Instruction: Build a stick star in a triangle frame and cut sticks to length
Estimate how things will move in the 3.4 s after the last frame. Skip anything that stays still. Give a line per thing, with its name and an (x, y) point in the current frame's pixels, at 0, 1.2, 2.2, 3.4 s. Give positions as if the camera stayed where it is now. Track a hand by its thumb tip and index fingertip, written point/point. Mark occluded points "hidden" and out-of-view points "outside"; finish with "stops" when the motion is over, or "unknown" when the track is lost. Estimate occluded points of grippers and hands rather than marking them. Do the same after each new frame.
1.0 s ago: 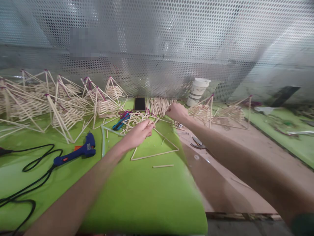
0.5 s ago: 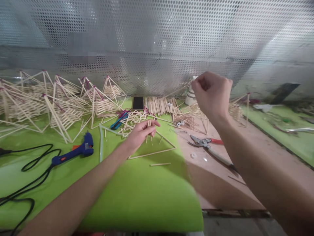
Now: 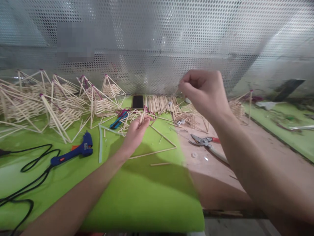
bundle of short wooden sticks: (142, 121) (137, 118) (150, 131) (149, 145)
long wooden stick: (171, 100) (151, 88) (160, 117) (171, 129)
short wooden stick: hidden (163, 160) (162, 152) (162, 152)
left hand: (150, 119)/(153, 122) (148, 114)/(148, 123) (160, 128)/(165, 132) (165, 142)/(161, 149)
right hand: (185, 88)/(185, 93) (163, 161)/(165, 164) (156, 111)/(161, 118) (156, 139)/(157, 140)

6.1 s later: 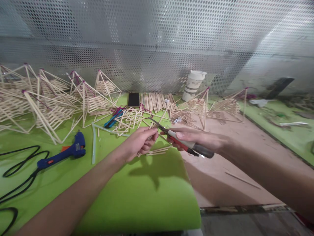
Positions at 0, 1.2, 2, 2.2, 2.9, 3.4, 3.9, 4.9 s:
red and grey pruning shears: (182, 142) (181, 141) (175, 140) (174, 139) (169, 133) (170, 134) (173, 131) (175, 135)
bundle of short wooden sticks: (148, 139) (149, 138) (144, 139) (144, 140) (140, 138) (140, 136) (142, 131) (143, 133)
left hand: (159, 129)/(154, 141) (157, 132)/(154, 142) (153, 132)/(149, 140) (152, 133)/(149, 140) (149, 132)/(149, 137) (150, 128)/(149, 136) (149, 124)/(148, 132) (151, 128)/(149, 138)
right hand: (173, 137)/(171, 145) (171, 141)/(159, 134) (165, 146)/(170, 143) (163, 144)/(171, 142) (157, 138)/(165, 136) (159, 139)/(167, 139) (165, 140)/(170, 137) (173, 148)/(173, 143)

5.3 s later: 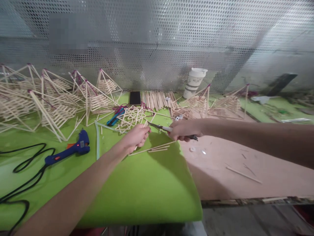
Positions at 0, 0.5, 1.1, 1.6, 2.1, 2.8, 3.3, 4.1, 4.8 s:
red and grey pruning shears: (171, 130) (171, 133) (173, 129) (175, 124) (192, 131) (194, 132) stops
bundle of short wooden sticks: (142, 132) (144, 130) (145, 125) (144, 124) (147, 130) (134, 117) (131, 116) (116, 110) (122, 110)
short wooden stick: hidden hidden hidden (153, 135) (151, 135) (149, 136) (156, 150) (159, 149) (159, 149)
thin wooden stick: hidden hidden hidden hidden hidden hidden hidden (158, 98) (156, 91)
left hand: (149, 129)/(151, 135) (149, 132)/(152, 136) (153, 123)/(154, 130) (150, 124)/(150, 130) (153, 122)/(156, 125) (146, 112)/(145, 117) (139, 108)/(140, 114) (124, 103)/(128, 107) (130, 102)/(133, 110)
right hand: (175, 142)/(175, 138) (175, 144)/(175, 138) (175, 144)/(175, 136) (177, 138)/(178, 132) (192, 137)/(199, 136) (156, 132)/(151, 133) (168, 144)/(162, 148) (156, 106)/(159, 103) (159, 103)/(162, 103)

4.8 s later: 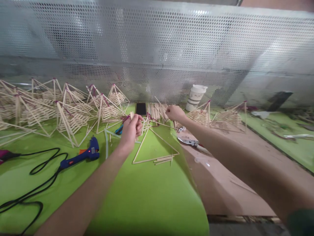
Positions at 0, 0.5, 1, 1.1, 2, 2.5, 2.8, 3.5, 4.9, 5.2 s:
red and grey pruning shears: (193, 144) (193, 144) (193, 144) (193, 144) (193, 144) (193, 144) (193, 144) (193, 144) (205, 147) (196, 144)
bundle of short wooden sticks: (132, 121) (140, 125) (154, 134) (154, 135) (154, 136) (154, 136) (154, 136) (154, 133) (156, 143) (154, 144)
thin wooden stick: (161, 104) (166, 123) (161, 126) (161, 126) (159, 125) (158, 125) (158, 125) (159, 117) (164, 128) hidden
left hand: (140, 114)/(142, 121) (146, 114)/(153, 120) (161, 131)/(164, 131) (161, 131)/(165, 131) (163, 133)/(166, 134) (162, 134)/(167, 134) (162, 134)/(168, 135) (163, 132)/(166, 137) (164, 136)/(169, 144) (163, 137)/(167, 146)
right hand: (164, 115)/(166, 114) (170, 119)/(171, 123) (157, 117)/(162, 123) (158, 116)/(163, 123) (158, 125)/(161, 129) (155, 126)/(161, 131) (155, 126)/(164, 132) (155, 117)/(163, 126) (208, 145)/(196, 150) (195, 142)/(190, 151)

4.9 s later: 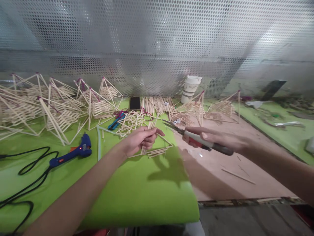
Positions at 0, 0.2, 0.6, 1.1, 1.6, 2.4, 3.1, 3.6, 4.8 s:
red and grey pruning shears: (196, 138) (186, 136) (180, 136) (178, 136) (173, 135) (171, 137) (173, 134) (169, 132) (182, 134)
bundle of short wooden sticks: (148, 136) (146, 137) (146, 139) (147, 139) (144, 136) (144, 136) (145, 135) (141, 132) (143, 135)
left hand: (156, 129)/(161, 137) (155, 130)/(159, 139) (157, 131)/(162, 141) (157, 132)/(162, 141) (154, 129)/(156, 137) (153, 129)/(152, 136) (154, 130)/(156, 135) (149, 128)/(150, 132) (152, 131)/(155, 136)
right hand: (198, 136)/(188, 142) (185, 133)/(182, 143) (178, 137)/(175, 143) (174, 145)/(175, 141) (168, 139)/(171, 144) (161, 141)/(173, 143) (163, 143)/(171, 141) (162, 140)/(168, 138) (181, 132)/(183, 135)

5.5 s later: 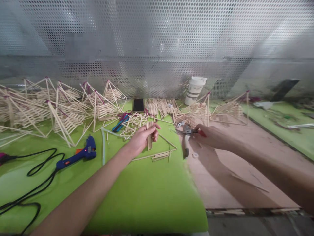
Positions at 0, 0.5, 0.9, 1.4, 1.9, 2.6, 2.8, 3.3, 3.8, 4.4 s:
bundle of short wooden sticks: (150, 135) (149, 136) (148, 134) (143, 131) (142, 127) (150, 132) (150, 133) (149, 133) (151, 135) (149, 126)
thin wooden stick: hidden hidden (161, 102) (174, 104) (156, 117) (153, 118) (152, 119) (152, 118) (152, 118) (156, 113)
left hand: (156, 128)/(160, 130) (155, 128)/(159, 129) (153, 126)/(158, 128) (149, 121)/(152, 123) (149, 122)/(154, 124) (157, 125)/(161, 124) (156, 125)/(161, 124) (157, 125)/(162, 123) (156, 127)/(163, 125) (155, 124)/(161, 123)
right hand: (193, 135)/(197, 135) (176, 116)/(175, 119) (163, 116)/(165, 113) (178, 92)/(175, 95) (159, 99)/(164, 105) (154, 109)/(158, 114) (153, 109)/(158, 114) (153, 108)/(157, 114) (149, 108)/(156, 114) (181, 138)/(195, 145)

